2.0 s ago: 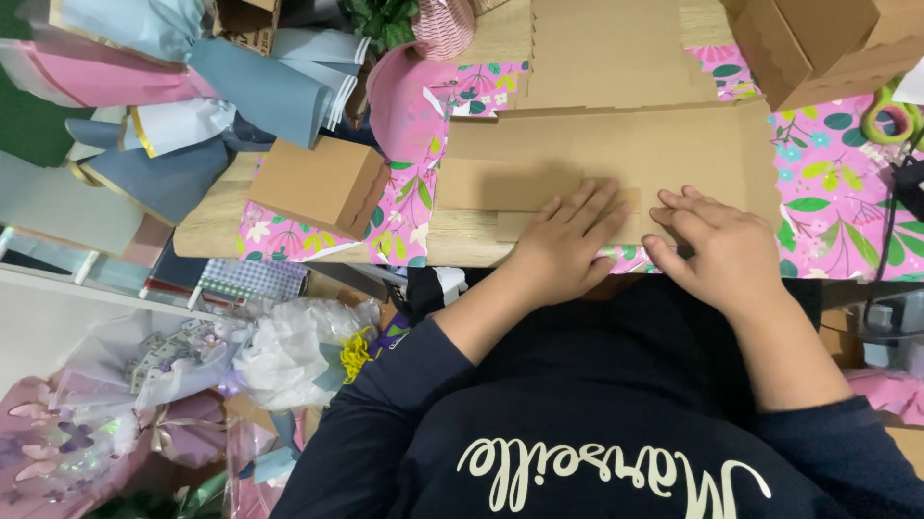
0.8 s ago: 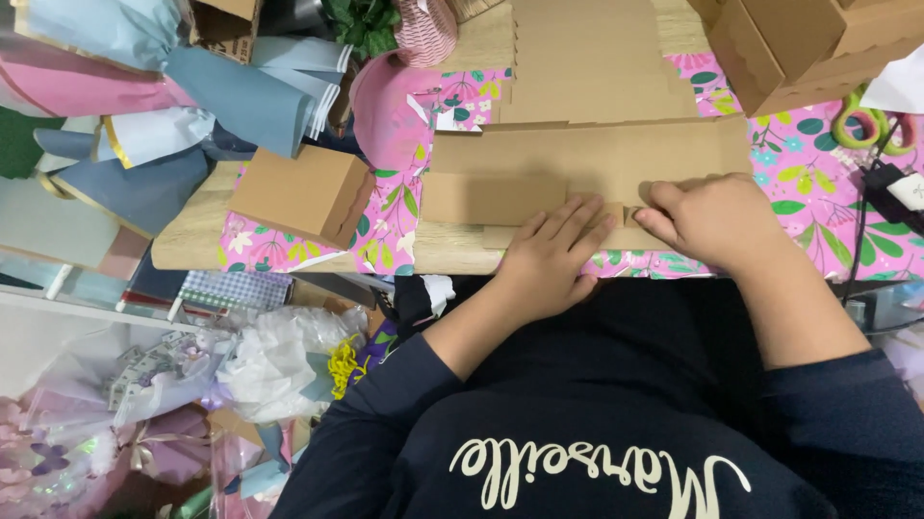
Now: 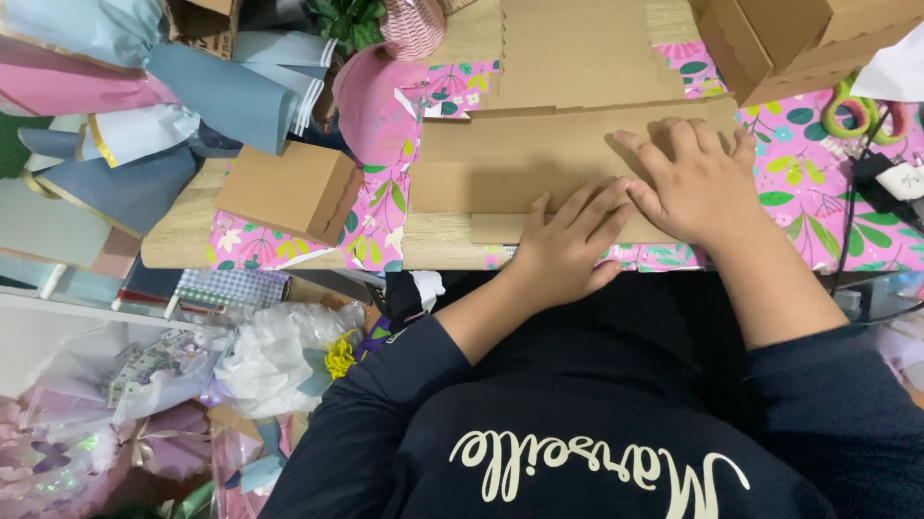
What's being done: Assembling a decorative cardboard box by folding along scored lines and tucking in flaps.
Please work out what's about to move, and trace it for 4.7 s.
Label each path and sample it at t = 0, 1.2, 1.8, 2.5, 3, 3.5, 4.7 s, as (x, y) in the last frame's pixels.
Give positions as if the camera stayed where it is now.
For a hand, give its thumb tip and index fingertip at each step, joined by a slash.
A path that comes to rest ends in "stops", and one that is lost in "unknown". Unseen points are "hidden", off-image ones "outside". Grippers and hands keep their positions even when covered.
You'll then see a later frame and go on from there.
brown cardboard box blank with scalloped flaps: (577, 161) (575, 165) (572, 165) (567, 161) (565, 161) (567, 164) (549, 165)
left hand: (614, 259)/(626, 207) (620, 259)/(626, 209) (623, 254)/(634, 208) (645, 275)/(657, 217) (636, 269)/(661, 216) (620, 283)/(651, 224) (602, 229)/(600, 217)
right hand: (622, 187)/(623, 134) (643, 245)/(652, 209) (672, 251)/(674, 210) (727, 238)/(722, 207) (736, 196)/(742, 174) (738, 195)/(747, 183) (673, 228)/(670, 233)

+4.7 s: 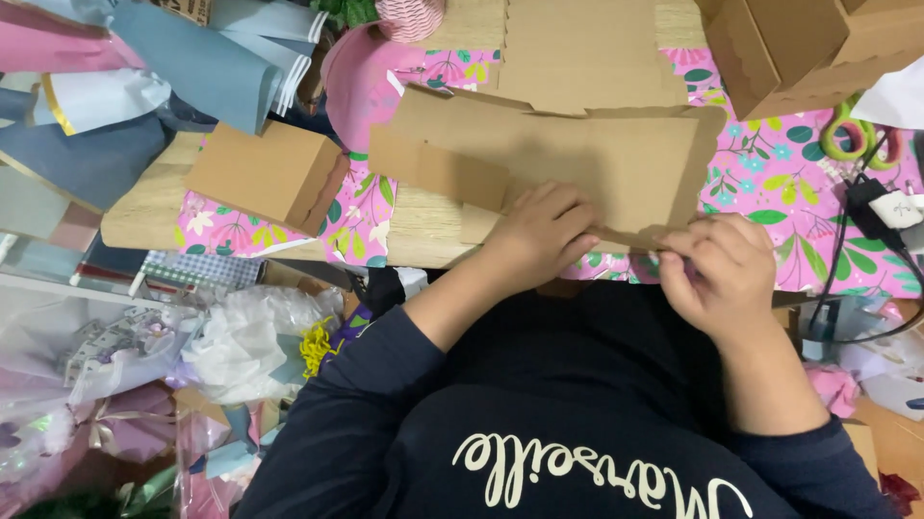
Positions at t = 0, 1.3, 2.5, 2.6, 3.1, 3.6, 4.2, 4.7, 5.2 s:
brown cardboard box blank with scalloped flaps: (546, 166) (521, 158) (526, 175) (526, 174) (525, 174) (522, 168) (519, 171) (516, 172) (511, 174)
left hand: (595, 236)/(594, 224) (609, 249)/(609, 231) (686, 215)/(649, 220) (686, 218)/(658, 226) (660, 196)/(646, 216) (652, 185)/(650, 200) (655, 191)/(662, 189) (655, 191)/(662, 193) (658, 199)/(653, 210)
right hand: (668, 242)/(664, 246) (623, 251)/(624, 245) (646, 235)/(659, 236) (648, 234)/(658, 236) (666, 216)/(675, 221) (670, 213)/(667, 224) (665, 213)/(663, 214) stops

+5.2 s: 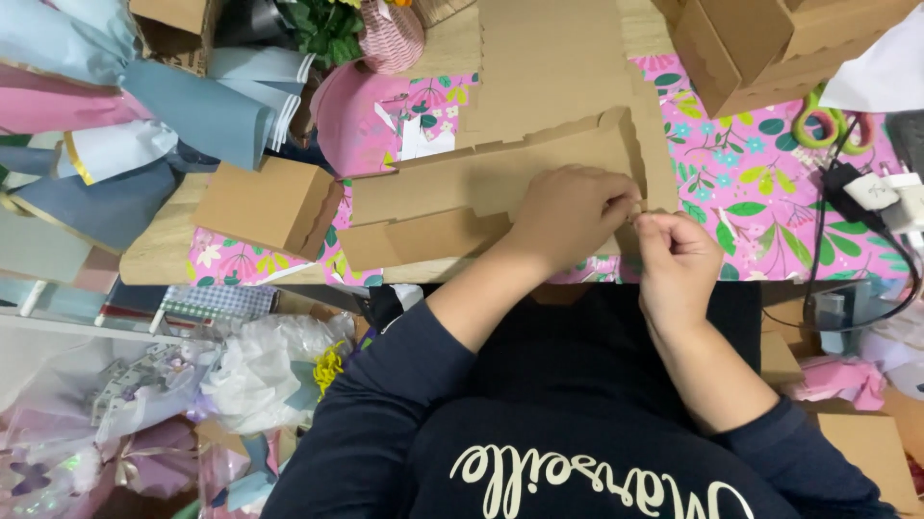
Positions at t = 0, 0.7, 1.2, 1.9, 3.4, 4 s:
brown cardboard box blank with scalloped flaps: (491, 189) (495, 193) (490, 204) (505, 203) (490, 190) (487, 207)
left hand: (630, 201)/(628, 212) (624, 213)/(635, 212) (623, 224)/(635, 212) (642, 255)/(659, 245) (619, 228)/(618, 225) (546, 165)/(549, 139)
right hand: (641, 217)/(637, 221) (637, 212)/(639, 216) (639, 220)/(640, 239) (677, 243)/(676, 228) (628, 228)/(634, 209) (632, 143)/(633, 143)

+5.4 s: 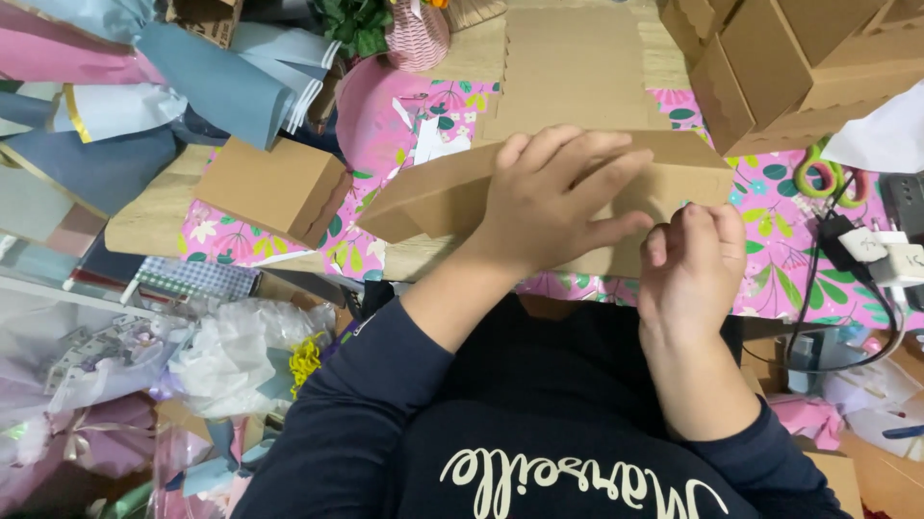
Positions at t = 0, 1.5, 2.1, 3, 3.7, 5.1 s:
brown cardboard box blank with scalloped flaps: (537, 187) (527, 168) (519, 154) (740, 16) (557, 65) (480, 84)
left hand: (655, 216)/(639, 158) (676, 171)/(690, 182) (664, 157)/(661, 183) (617, 60)/(616, 27) (500, 182)/(496, 180) (482, 204)/(478, 206)
right hand: (690, 207)/(693, 224) (667, 191)/(662, 212) (662, 198)/(654, 222) (675, 33)/(686, 29) (543, 151)/(550, 160) (539, 169)/(530, 184)

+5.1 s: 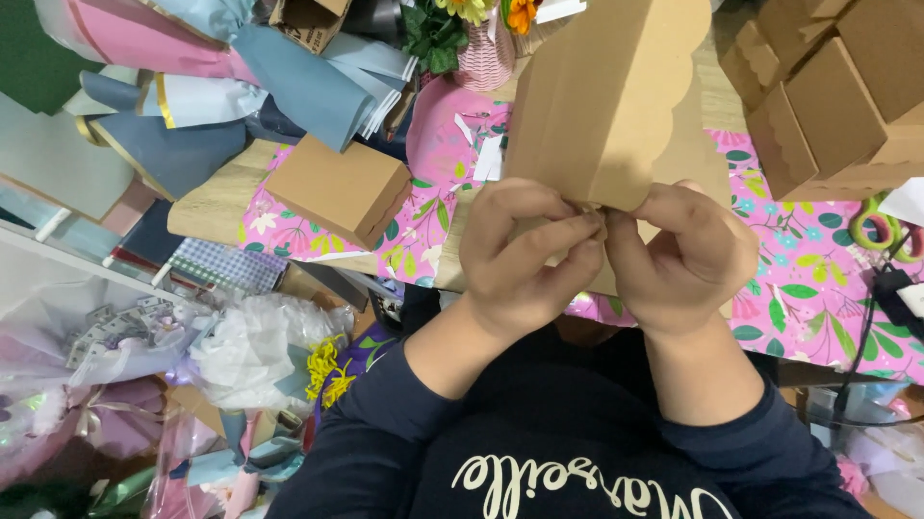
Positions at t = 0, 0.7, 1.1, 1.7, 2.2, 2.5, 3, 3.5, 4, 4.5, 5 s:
brown cardboard box blank with scalloped flaps: (599, 108) (592, 94) (628, 103) (652, 115) (610, 100) (530, 117) (488, 108) (658, 162) (624, 201) stops
left hand: (589, 222)/(592, 223) (595, 213)/(594, 216) (585, 215)/(585, 219) (599, 223)/(576, 204) (592, 199)/(591, 167) (530, 236)/(517, 134) (567, 239)/(474, 135) (555, 292)/(499, 229) (508, 264)/(474, 203) (492, 261)/(486, 254) (495, 260)/(490, 255)
right hand: (634, 193)/(629, 207) (623, 193)/(633, 199) (635, 195)/(631, 213) (624, 178)/(619, 199) (635, 155)/(609, 158) (563, 218)/(534, 217) (571, 212)/(569, 238) (563, 284)/(562, 296) (508, 252)/(517, 256) (497, 246)/(500, 252) (492, 248)/(503, 248)

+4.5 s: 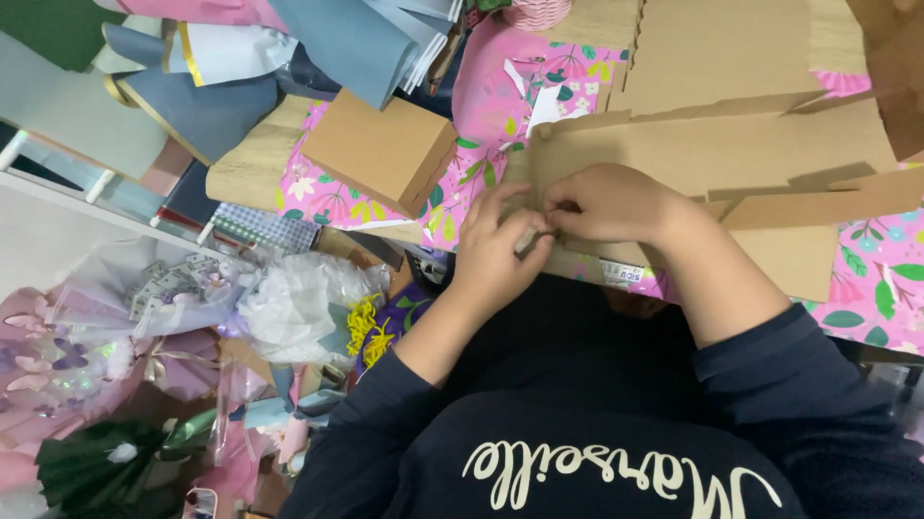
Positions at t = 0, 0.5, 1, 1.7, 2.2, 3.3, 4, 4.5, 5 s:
brown cardboard box blank with scalloped flaps: (719, 161) (719, 164) (724, 162) (732, 160) (727, 165) (704, 165) (700, 171) (708, 174) (715, 180)
left hand: (546, 235)/(539, 227) (549, 235)/(545, 230) (557, 233)/(555, 233) (565, 234)/(559, 236) (562, 232)/(552, 234) (588, 227)/(581, 223) (646, 210)/(647, 212) (716, 259)/(689, 226) (699, 243)/(734, 256)
right hand: (553, 219)/(554, 224) (547, 221)/(558, 220) (560, 225)/(567, 234) (569, 223)/(562, 229) (594, 236)/(599, 231) (726, 225)/(728, 234) (717, 240)/(724, 253) (717, 245)/(721, 276) (708, 264)/(730, 273)

